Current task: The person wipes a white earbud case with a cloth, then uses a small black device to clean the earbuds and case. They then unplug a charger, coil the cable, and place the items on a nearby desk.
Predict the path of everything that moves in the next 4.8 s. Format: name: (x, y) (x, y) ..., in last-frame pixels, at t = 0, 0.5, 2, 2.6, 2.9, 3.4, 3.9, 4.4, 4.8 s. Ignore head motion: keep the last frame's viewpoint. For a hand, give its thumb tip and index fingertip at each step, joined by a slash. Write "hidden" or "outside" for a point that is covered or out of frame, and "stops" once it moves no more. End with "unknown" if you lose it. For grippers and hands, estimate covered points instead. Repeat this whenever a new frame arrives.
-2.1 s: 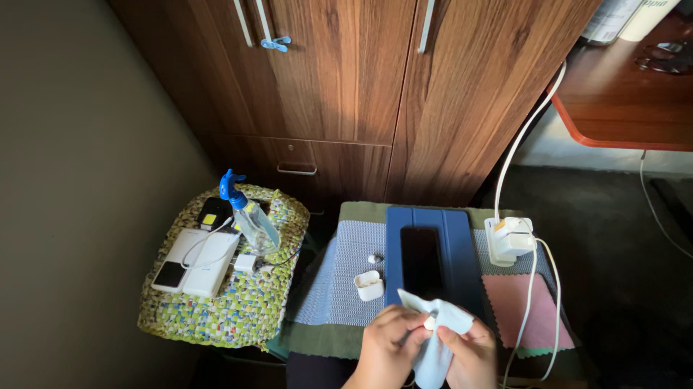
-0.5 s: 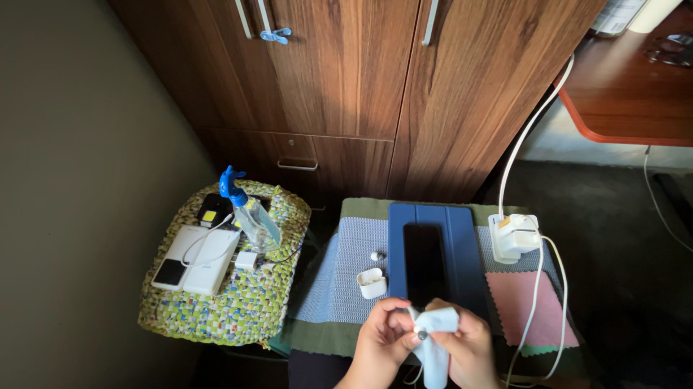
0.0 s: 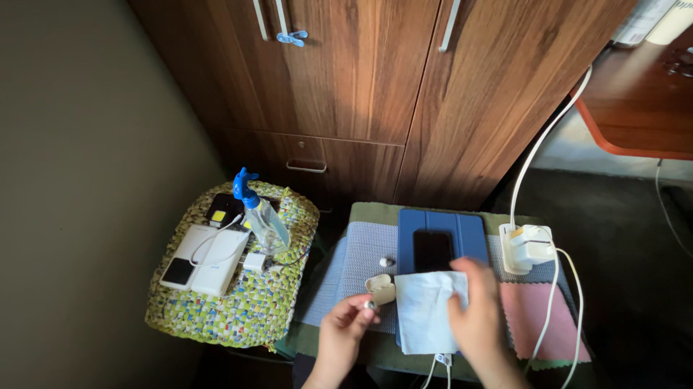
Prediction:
light blue cleaning cloth: (430, 311) (433, 307) (430, 317) (439, 321) (439, 325) (464, 312) (434, 324) (438, 313) (449, 308)
white earbud: (370, 306) (407, 301) (385, 281) stops
white earbud case: (380, 289) (380, 289) (383, 306) (414, 326) (414, 329) (404, 323) (375, 299) stops
left hand: (372, 310)/(373, 298) (384, 300)/(383, 296) (383, 322)/(364, 298) (424, 345)/(404, 326) (426, 345)/(400, 329) (406, 341)/(383, 321) (379, 313)/(358, 302) (376, 314)/(361, 289) (379, 313)/(364, 280)
right hand: (457, 295)/(459, 268) (414, 307)/(410, 293) (449, 294)/(456, 282) (432, 345)/(448, 331) (430, 346)/(454, 343) (491, 314)/(486, 295) (454, 327)/(461, 308) (430, 308)/(434, 289) (389, 309)/(388, 300)

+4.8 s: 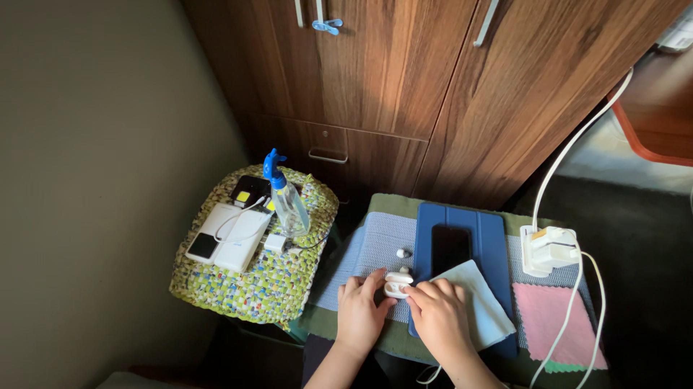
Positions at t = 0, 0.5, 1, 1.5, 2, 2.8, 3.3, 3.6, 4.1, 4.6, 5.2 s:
small black cleaning tool: hidden hidden hidden outside outside (324, 309) (418, 295) (431, 319) (448, 337) (455, 342) (478, 332)
left hand: (396, 302)/(384, 269) (393, 299)/(385, 263) (395, 305)/(380, 267) outside/(221, 383) outside (292, 356)/(285, 305) (383, 308)/(390, 286) (413, 311)/(419, 300) (422, 315)/(431, 302) (448, 356)/(444, 312) (396, 311)/(381, 274)
right hand: (406, 299)/(406, 290) (407, 299)/(406, 292) (409, 298)/(412, 288) outside/(231, 387) outside (349, 298)/(332, 289) (424, 307)/(433, 274) (439, 337)/(446, 289) (459, 360)/(443, 316) (456, 360)/(450, 324) (470, 350)/(472, 314)

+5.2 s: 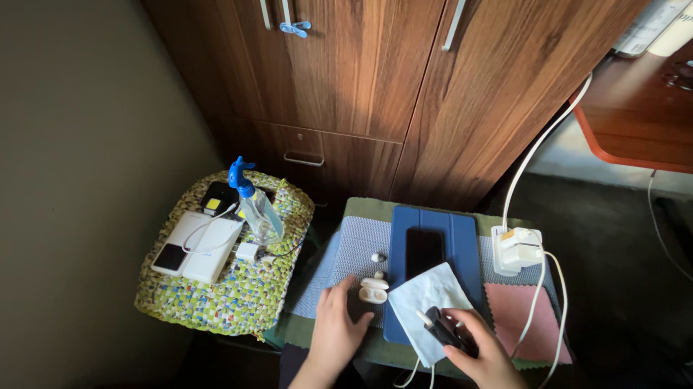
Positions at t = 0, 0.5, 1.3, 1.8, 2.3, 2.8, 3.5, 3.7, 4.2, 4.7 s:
white earbud case: (374, 291) (389, 314) (383, 316) (384, 314) (352, 304) (329, 306) (340, 317) (346, 321) (358, 323) (358, 326)
small black cleaning tool: (449, 332) (460, 325) (436, 331) (428, 327) (397, 313) (367, 309) (419, 314) (431, 311) (404, 336) (399, 345)
left hand: (369, 316)/(353, 279) (395, 329)/(386, 318) (388, 330)/(380, 321) (381, 331)/(377, 326) (336, 332)/(347, 310) (324, 329)/(327, 315) (346, 331)/(333, 321) (350, 333)/(336, 323) (361, 337)/(351, 328) (360, 337)/(345, 331)
right hand: (443, 349)/(444, 314) (462, 330)/(472, 308) (432, 341)/(445, 305) (423, 336)/(438, 305) (396, 315)/(406, 285) (369, 309)/(383, 286) (426, 304)/(434, 282) (445, 297)/(439, 280) (402, 343)/(419, 304) (400, 352)/(409, 315)

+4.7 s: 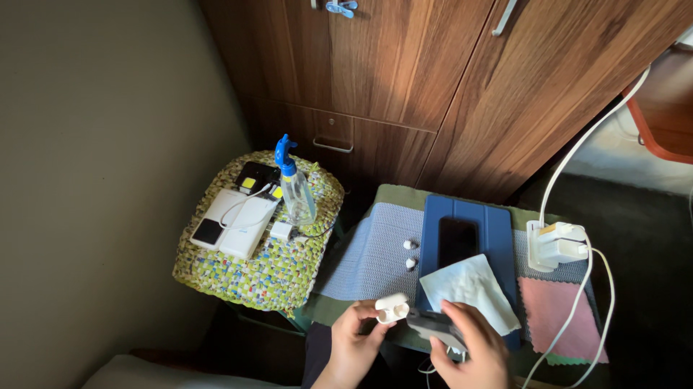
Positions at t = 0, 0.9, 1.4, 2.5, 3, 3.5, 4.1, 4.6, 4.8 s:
white earbud case: (392, 309) (376, 293) (379, 291) (368, 287) (385, 288) (389, 288) (394, 288) (395, 289) (398, 292)
small black cleaning tool: (437, 328) (416, 318) (416, 307) (437, 318) (429, 310) (432, 306) (433, 308) (436, 308) (432, 321)
left hand: (393, 320)/(379, 313) (368, 305)/(368, 293) (363, 315)/(375, 292) (371, 295)/(348, 284) (382, 299)/(367, 288) (383, 301)/(371, 293) (388, 302)/(375, 295) (393, 303)/(374, 294) (398, 305)/(376, 294)
right hand: (435, 337)/(447, 301) (412, 324)/(425, 300) (413, 319)/(426, 286) (431, 329)/(450, 301) (423, 320)/(442, 293) (427, 316)/(446, 289) (429, 318)/(448, 291) (433, 319)/(453, 290) (427, 327)/(446, 310)

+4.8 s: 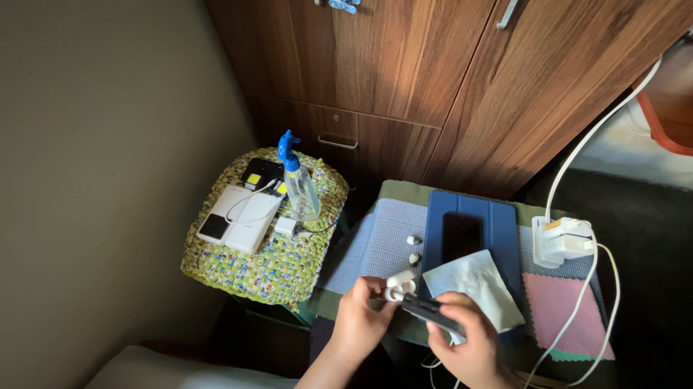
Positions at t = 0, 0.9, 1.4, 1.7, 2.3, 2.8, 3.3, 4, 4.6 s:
white earbud case: (400, 286) (394, 285) (394, 282) (396, 279) (395, 272) stops
small black cleaning tool: (433, 316) (417, 321) (467, 293) (466, 295) (448, 253) (437, 194) (433, 186) (426, 186) (446, 208)
clear spray bottle with blue trigger: (299, 184) (299, 184) (299, 184) (299, 184) (291, 180) (335, 184) (355, 200) (347, 197) (291, 182)
left hand: (399, 300)/(378, 289) (391, 301)/(379, 293) (392, 296)/(373, 278) (391, 296)/(375, 275) (306, 195)/(276, 177) (350, 179)/(359, 157) (369, 199)/(376, 181) (360, 195)/(367, 176) (311, 173)/(273, 138)
right hand: (429, 322)/(447, 305) (414, 335)/(419, 330) (466, 302)/(481, 279) (473, 301)/(475, 277) (453, 259)/(459, 239) (439, 198)/(451, 179) (434, 186)/(448, 167) (427, 188)/(441, 169) (442, 213)/(460, 190)

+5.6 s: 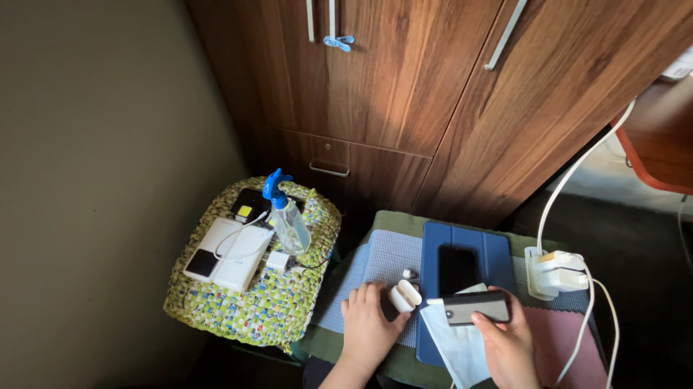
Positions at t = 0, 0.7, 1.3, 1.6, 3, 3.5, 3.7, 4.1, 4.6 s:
white earbud case: (404, 297) (408, 315) (408, 314) (408, 313) (415, 317) stops
small black cleaning tool: (475, 308) (459, 308) (454, 332) (451, 331) (457, 359) (460, 362) (460, 362) stops
left hand: (406, 316)/(387, 290) (413, 332)/(392, 309) (415, 330)/(395, 311) (415, 330)/(395, 313) (420, 335)/(403, 314) (423, 338)/(407, 316) stops
right hand: (477, 317)/(487, 289) (459, 320)/(458, 297) (436, 336)/(447, 312) (435, 338)/(446, 312) (436, 353)/(460, 340) (440, 354)/(465, 340) (439, 354)/(462, 341) (442, 354)/(463, 336) (445, 353)/(465, 335)

